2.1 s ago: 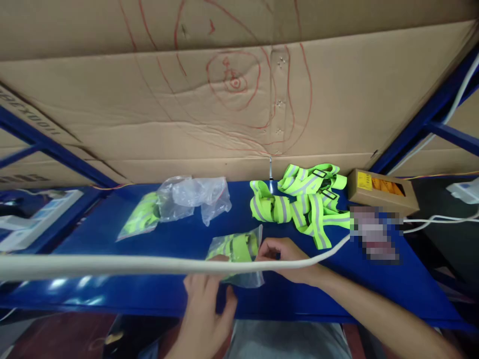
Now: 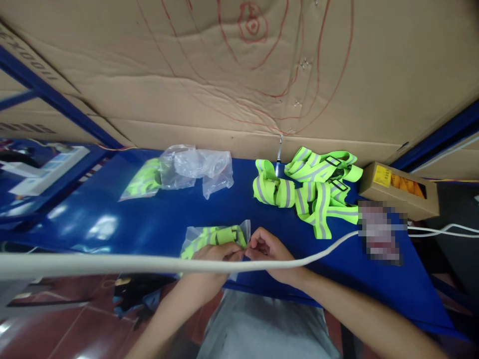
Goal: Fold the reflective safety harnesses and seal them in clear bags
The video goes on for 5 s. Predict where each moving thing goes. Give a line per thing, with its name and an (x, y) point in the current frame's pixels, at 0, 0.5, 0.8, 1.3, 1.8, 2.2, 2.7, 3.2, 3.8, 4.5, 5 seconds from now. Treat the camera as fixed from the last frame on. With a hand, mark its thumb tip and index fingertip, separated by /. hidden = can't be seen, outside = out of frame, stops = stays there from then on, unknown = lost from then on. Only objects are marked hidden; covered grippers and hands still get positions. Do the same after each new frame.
neon reflective safety harness: (214, 240) (215, 239) (219, 238) (222, 236) (230, 232) (233, 249) (240, 240) (322, 170) (318, 170) stops
clear plastic zip bag: (216, 246) (218, 243) (222, 240) (226, 238) (233, 234) (234, 252) (237, 239) (226, 228) (217, 167) (204, 158) (204, 158)
neon reflective safety harness: (144, 178) (144, 178) (144, 178) (144, 178) (144, 178) (144, 178) (144, 178) (144, 178) (144, 178) (144, 177) (176, 240)
clear plastic zip bag: (141, 182) (141, 182) (141, 182) (141, 182) (141, 182) (141, 182) (141, 182) (141, 182) (141, 182) (142, 181) (176, 242)
left hand: (239, 254)/(241, 265) (238, 254)/(238, 259) (243, 254)/(242, 263) (248, 250)/(247, 254) (236, 239)/(234, 240) (260, 268)/(273, 261) (237, 259)/(226, 224) (221, 246)/(208, 218) (232, 164)/(216, 164) (145, 170)/(134, 168) (171, 235)/(155, 239)
right hand: (243, 254)/(254, 249) (241, 252)/(250, 260) (242, 250)/(252, 260) (251, 244)/(260, 254) (250, 244)/(258, 249) (252, 246)/(259, 236) (255, 239)/(271, 239) (349, 171)/(351, 171) (299, 197)/(297, 192) (292, 204)/(288, 203) (238, 272)/(237, 263)

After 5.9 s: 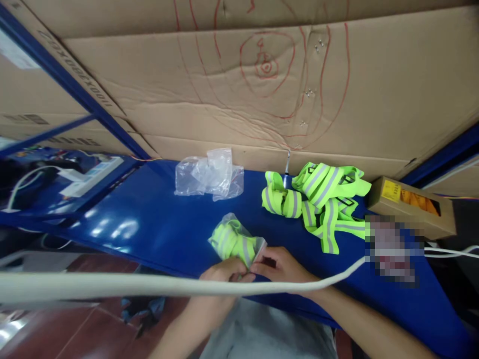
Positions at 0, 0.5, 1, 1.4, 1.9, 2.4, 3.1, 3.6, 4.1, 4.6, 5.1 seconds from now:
clear plastic zip bag: (219, 170) (219, 170) (219, 170) (219, 170) (219, 170) (219, 170) (219, 170) (212, 164) (201, 164) stops
neon reflective safety harness: (234, 243) (236, 247) (232, 238) (234, 249) (243, 256) (321, 181) (298, 192) (298, 192) (295, 194) (314, 221) (313, 220)
clear plastic zip bag: (237, 245) (239, 248) (236, 243) (238, 250) (246, 255) (155, 201) (196, 175) (192, 175) (176, 173) stops
left hand: (251, 273)/(241, 284) (245, 288)/(242, 293) (225, 253)/(219, 267) (251, 275)/(254, 275) (217, 250)/(218, 247) (149, 218)/(149, 223) (230, 189)/(226, 173) (240, 175)/(238, 159) (228, 184)/(230, 179) (290, 230)/(295, 199) (272, 215)/(285, 209)
right hand: (250, 268)/(257, 274) (247, 283)/(250, 288) (255, 260)/(271, 279) (252, 261)/(254, 258) (251, 271)/(258, 271) (334, 190)/(339, 190) (260, 258)/(260, 259) (294, 219)/(286, 213) (309, 211)/(304, 203) (347, 198)/(344, 193) (377, 187)/(371, 194)

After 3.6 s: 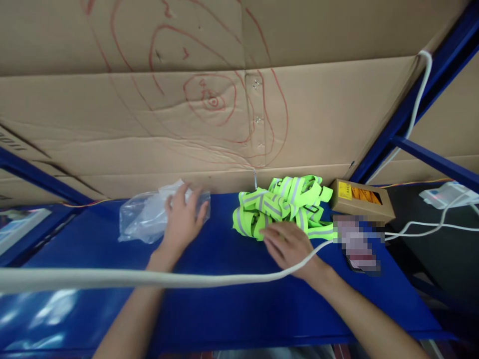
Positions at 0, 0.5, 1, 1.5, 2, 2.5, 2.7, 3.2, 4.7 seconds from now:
clear plastic zip bag: (172, 199) (157, 203) stops
neon reflective safety harness: (268, 209) (267, 211) (288, 236) (285, 237) (279, 232) (282, 246) (280, 246) (278, 253) (270, 258)
clear plastic zip bag: (148, 216) (125, 219) stops
left hand: (207, 204)/(202, 187) (198, 215)/(199, 208) (268, 250)/(267, 218) (245, 241)/(257, 231) (252, 253)/(238, 216) (258, 256)/(265, 246) (260, 261)/(269, 238) (253, 259)/(263, 262) (256, 254)/(256, 242)
right hand: (268, 240)/(260, 234) (282, 225)/(276, 219) (309, 209)/(308, 202) (330, 193)/(328, 199) (316, 201)/(326, 191) (278, 251)/(261, 237) (283, 256)/(265, 246) (297, 247)/(279, 221) (277, 246)/(274, 235)

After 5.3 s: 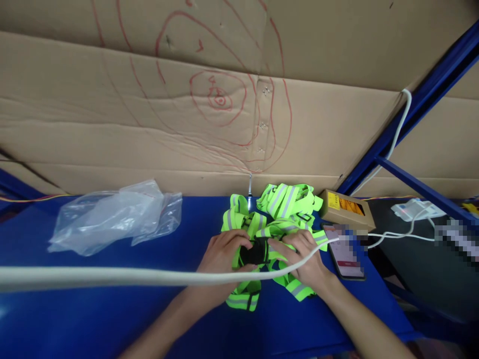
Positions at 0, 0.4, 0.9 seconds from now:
neon reflective safety harness: (266, 263) (266, 259) (252, 248)
left hand: (255, 265)/(250, 251) (242, 247)/(239, 238) unknown
right hand: (280, 251)/(271, 242) (304, 233)/(292, 226) (310, 223)/(303, 205)

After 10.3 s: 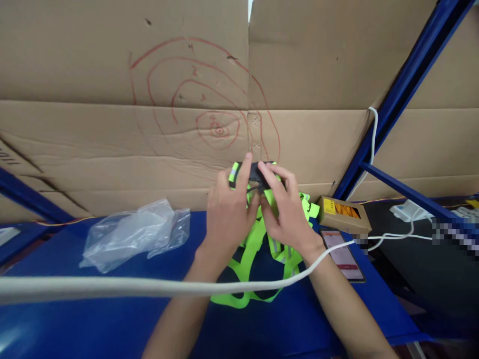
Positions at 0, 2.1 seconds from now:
neon reflective safety harness: (256, 244) (184, 177)
left hand: (256, 192)/(249, 157) (145, 104)/(157, 104)
right hand: (265, 200)/(258, 163) (238, 250)/(231, 202)

